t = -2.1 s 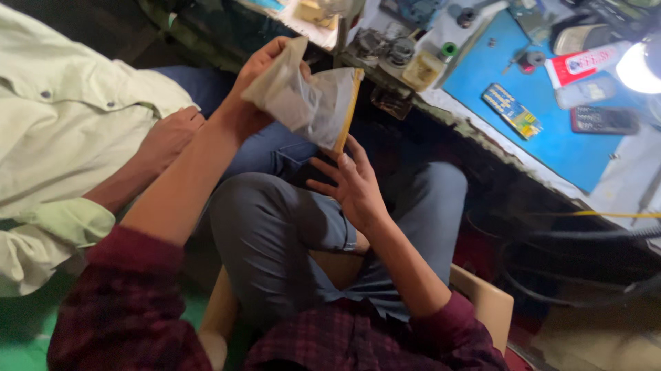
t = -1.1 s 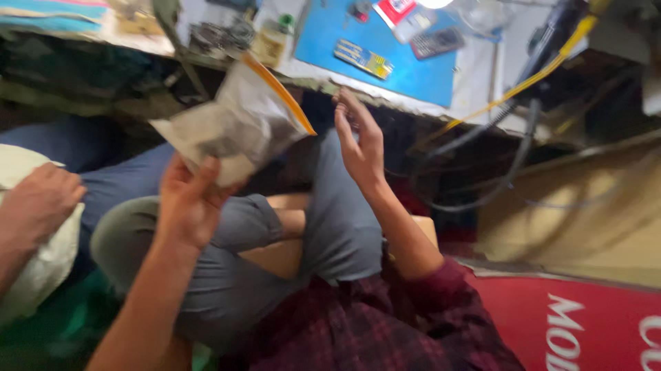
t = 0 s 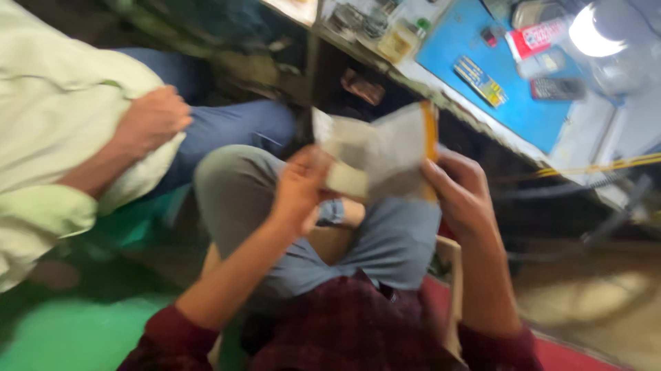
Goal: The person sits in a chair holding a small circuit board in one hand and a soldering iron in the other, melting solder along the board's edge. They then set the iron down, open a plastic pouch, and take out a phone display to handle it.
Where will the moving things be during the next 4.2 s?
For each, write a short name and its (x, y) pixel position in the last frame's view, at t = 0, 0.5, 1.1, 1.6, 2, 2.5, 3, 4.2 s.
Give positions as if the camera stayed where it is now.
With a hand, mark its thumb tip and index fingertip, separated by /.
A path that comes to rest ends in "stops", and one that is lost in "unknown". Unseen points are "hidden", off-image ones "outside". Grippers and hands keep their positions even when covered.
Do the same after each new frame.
translucent plastic pouch with yellow zip: (377, 153) (425, 178) (413, 199) (399, 203) (400, 208) (388, 202) (382, 202) (393, 201)
left hand: (332, 157)/(340, 153) (384, 174)/(381, 159) (429, 208)/(413, 205) (381, 167)/(390, 152) (389, 186)/(392, 178) (385, 182)/(387, 176) (374, 175)/(374, 175) (392, 190)/(388, 188)
right hand: (428, 168)/(420, 169) (456, 191)/(444, 187) (425, 213)/(426, 212) (425, 210)/(424, 207) (413, 200)/(423, 177) (393, 183)/(398, 173) (395, 196)/(401, 187) (396, 199)/(403, 193)

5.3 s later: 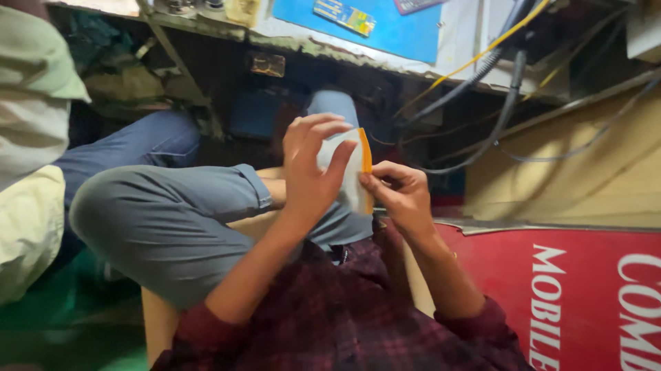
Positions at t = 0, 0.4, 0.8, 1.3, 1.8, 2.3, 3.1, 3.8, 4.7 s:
translucent plastic pouch with yellow zip: (349, 170) (342, 182) (345, 198) (342, 200) (346, 199) (351, 204) (343, 206) (356, 211) (339, 201)
left hand: (349, 144)/(341, 137) (349, 182)/(343, 179) (340, 183)/(342, 184) (340, 191)/(342, 184) (343, 197)/(348, 190) (334, 212)/(329, 204) (321, 192)/(310, 175) (330, 200)/(330, 190) (347, 212)/(315, 166)
right hand: (359, 180)/(358, 180) (341, 195)/(347, 193) (349, 199)/(352, 197) (353, 205)/(356, 196) (358, 204)/(359, 194) (385, 218)/(386, 211) (368, 222)/(364, 209) (364, 218)/(360, 204) (347, 223)/(351, 198)

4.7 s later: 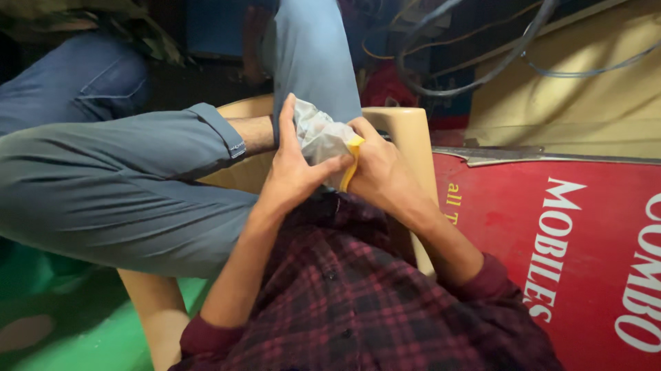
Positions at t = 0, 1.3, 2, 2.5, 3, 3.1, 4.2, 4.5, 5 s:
translucent plastic pouch with yellow zip: (325, 142) (328, 129) (326, 122) (313, 113) (325, 112) (324, 114) (325, 143) (318, 142) (294, 133)
stack of small phone displays: hidden (336, 150) hidden hidden hidden hidden (359, 135) (346, 126) (339, 115)
left hand: (336, 156)/(292, 98) (320, 145)/(306, 87) (318, 137)/(304, 79) (322, 125)/(296, 80) (354, 120)/(321, 73) (358, 125)/(321, 80) (334, 156)/(315, 112) (320, 150)/(306, 108) (341, 147)/(320, 107)
right hand: (336, 168)/(340, 138) (341, 158)/(339, 144) (337, 144)/(344, 137) (337, 127)/(335, 100) (344, 116)/(343, 91) (348, 123)/(344, 96) (355, 138)/(352, 123) (358, 126)/(351, 115) (360, 110)/(349, 104)

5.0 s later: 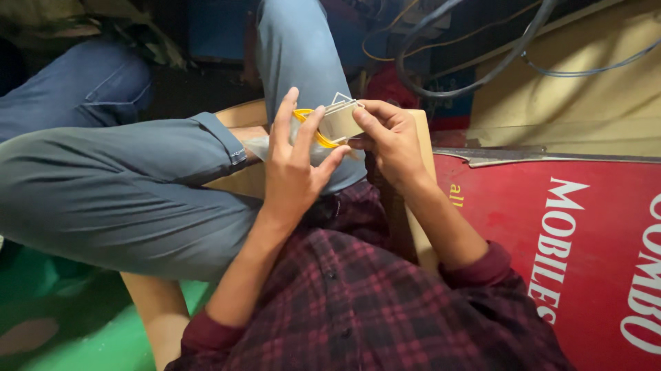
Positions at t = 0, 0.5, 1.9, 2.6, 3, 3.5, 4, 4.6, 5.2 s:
translucent plastic pouch with yellow zip: (294, 136) (302, 144) (317, 145) (303, 158) stops
stack of small phone displays: (340, 117) (330, 119) (341, 107) (346, 101) (343, 104) (349, 109) (355, 138) (349, 130) (333, 57)
small phone display with dark screen: hidden hidden (277, 119) (305, 102) (318, 113) (265, 111) (306, 135) (295, 94) outside
white-edged phone display with orange ribbon: hidden hidden hidden hidden hidden (310, 106) (327, 103) (320, 116) outside
left hand: (341, 149)/(320, 109) (330, 140)/(309, 125) (284, 129)/(280, 106) (327, 122)/(318, 113) (337, 131)/(337, 120) (296, 124)/(288, 119) (322, 126)/(324, 119) (305, 100)/(306, 101) outside
right hand: (360, 112)/(349, 106) (365, 101)/(333, 107) (362, 104)/(356, 93) (368, 105)/(366, 90) (375, 90)/(343, 89) (383, 85)/(348, 93) (341, 111)/(340, 117) (327, 112)/(330, 120) (324, 24)/(312, 37)

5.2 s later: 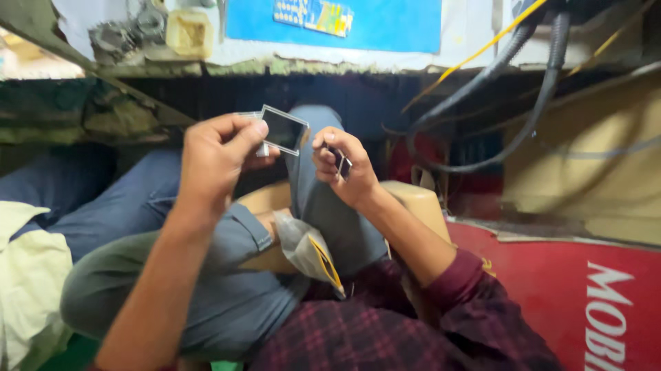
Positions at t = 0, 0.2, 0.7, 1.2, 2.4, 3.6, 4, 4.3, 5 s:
small phone display with dark screen: (255, 132) (244, 61) hidden hidden hidden hidden hidden hidden outside
white-edged phone display with orange ribbon: (282, 130) (269, 41) (285, 7) outside (333, 8) outside (329, 22) (332, 18) (335, 22)
left hand: (261, 124)/(265, 128) (246, 33)/(251, 45) outside/(269, 9) outside outside outside (331, 20)/(330, 7) (337, 17)/outside (328, 51)/(340, 10)

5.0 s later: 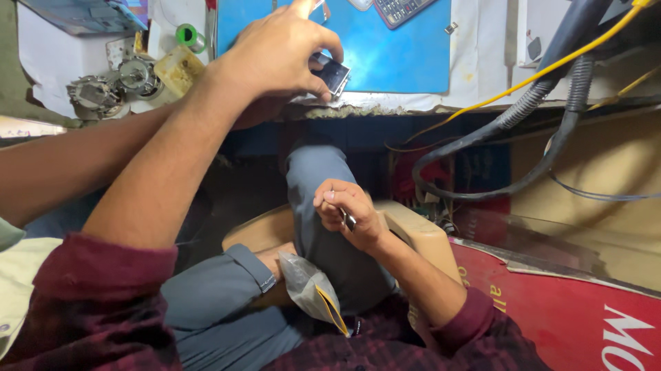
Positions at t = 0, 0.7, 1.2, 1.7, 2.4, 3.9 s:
stack of small phone displays: (348, 218) (345, 216) (344, 218) (349, 214) (325, 250) (308, 228)
small phone display with dark screen: (321, 12) hidden hidden (274, 193) (296, 251) (255, 259)
white-edged phone display with orange ribbon: (332, 75) (283, 29) (248, 73) (143, 267) hidden hidden
left hand: (325, 101)/(337, 57) (273, 28)/(260, 31) (244, 55)/(227, 45) (262, 213)/(248, 170) (291, 263)/(289, 241) (266, 272)/(244, 255)
right hand: (329, 195)/(321, 204) (328, 195)/(320, 204) (327, 194)/(319, 203) (360, 169)/(333, 200) (328, 218)/(316, 234) (301, 207)/(284, 205)

